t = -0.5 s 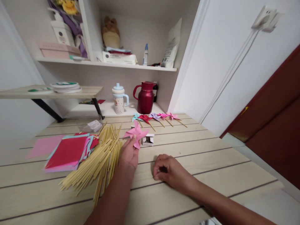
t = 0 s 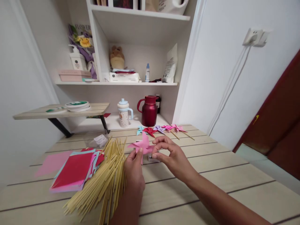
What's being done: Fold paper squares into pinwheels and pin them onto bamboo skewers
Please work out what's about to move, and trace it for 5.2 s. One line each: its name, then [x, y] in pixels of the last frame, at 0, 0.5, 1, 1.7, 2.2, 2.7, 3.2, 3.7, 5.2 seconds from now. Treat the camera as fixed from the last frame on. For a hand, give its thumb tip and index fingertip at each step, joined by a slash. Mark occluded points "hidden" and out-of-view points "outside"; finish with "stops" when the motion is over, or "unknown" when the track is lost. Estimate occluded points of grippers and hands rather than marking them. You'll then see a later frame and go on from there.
pink paper pinwheel: [142, 146] [147, 144] [152, 145] [154, 145] [153, 145] [152, 145] [152, 145] [155, 146] [158, 149]
left hand: [143, 148]/[142, 148] [147, 147]/[146, 147] [150, 148]/[147, 149] [153, 149]/[152, 153] [152, 150]/[151, 153] [152, 149]/[149, 150] [151, 150]/[149, 151] [152, 151]/[150, 152] [150, 154]/[154, 152]
right hand: [151, 154]/[153, 156] [152, 151]/[154, 152] [155, 151]/[157, 153] [156, 151]/[158, 154] [156, 151]/[158, 154] [155, 151]/[156, 153] [155, 150]/[157, 153] [156, 149]/[162, 149] [159, 150]/[160, 151]

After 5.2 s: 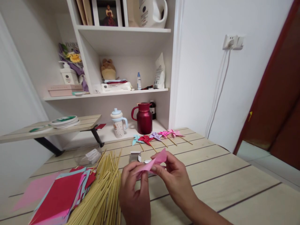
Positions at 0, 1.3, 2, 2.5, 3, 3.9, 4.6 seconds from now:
pink paper pinwheel: [151, 164] [157, 182] [161, 157] [162, 157] [169, 152] [164, 161] [163, 161]
left hand: [143, 171]/[147, 169] [146, 179]/[155, 175] [135, 163]/[140, 157] [153, 169]/[158, 173] [144, 194]/[149, 198] [107, 180]/[108, 186] [110, 180]/[112, 185]
right hand: [151, 165]/[153, 166] [162, 171]/[160, 175] [162, 153]/[165, 156] [162, 155]/[167, 156] [167, 151]/[172, 153] [164, 160]/[168, 159] [162, 161]/[169, 160]

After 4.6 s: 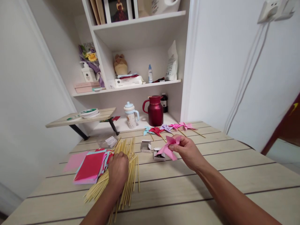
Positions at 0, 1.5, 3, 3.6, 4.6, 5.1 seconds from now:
pink paper pinwheel: [169, 147] [166, 150] [166, 154] [166, 153] [163, 159] [164, 158]
bamboo skewer: hidden [137, 152] [140, 156] [142, 154] [154, 149] [157, 149]
left hand: [125, 159]/[127, 163] [138, 144]/[140, 145] [135, 145]/[138, 147] [140, 146]/[143, 150] [152, 156]/[155, 154] [153, 160]/[156, 157]
right hand: [169, 146]/[176, 146] [166, 149]/[172, 147] [166, 150]/[171, 149] [167, 150]/[172, 150] [171, 150]/[166, 154] [170, 150]/[166, 154]

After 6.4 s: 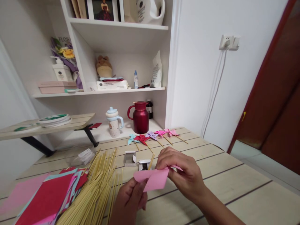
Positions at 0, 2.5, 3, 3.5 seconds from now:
pink paper pinwheel: [155, 178] [152, 183] [152, 184] [151, 182]
right hand: [161, 165]/[158, 172] [160, 171]/[155, 177] stops

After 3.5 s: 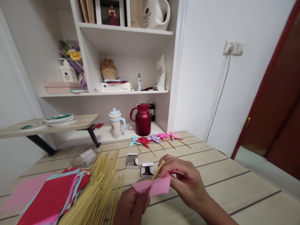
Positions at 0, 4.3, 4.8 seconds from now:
pink paper pinwheel: [156, 185] [159, 187] [160, 179]
right hand: [162, 174]/[160, 180] [164, 174]/[160, 180] [164, 169]/[164, 172]

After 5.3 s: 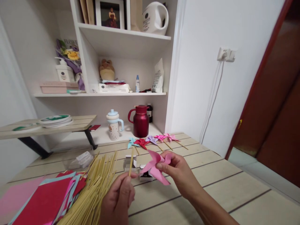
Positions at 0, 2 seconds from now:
pink paper pinwheel: [156, 166] [157, 188]
right hand: [156, 165]/[164, 168] [162, 175]/[158, 181]

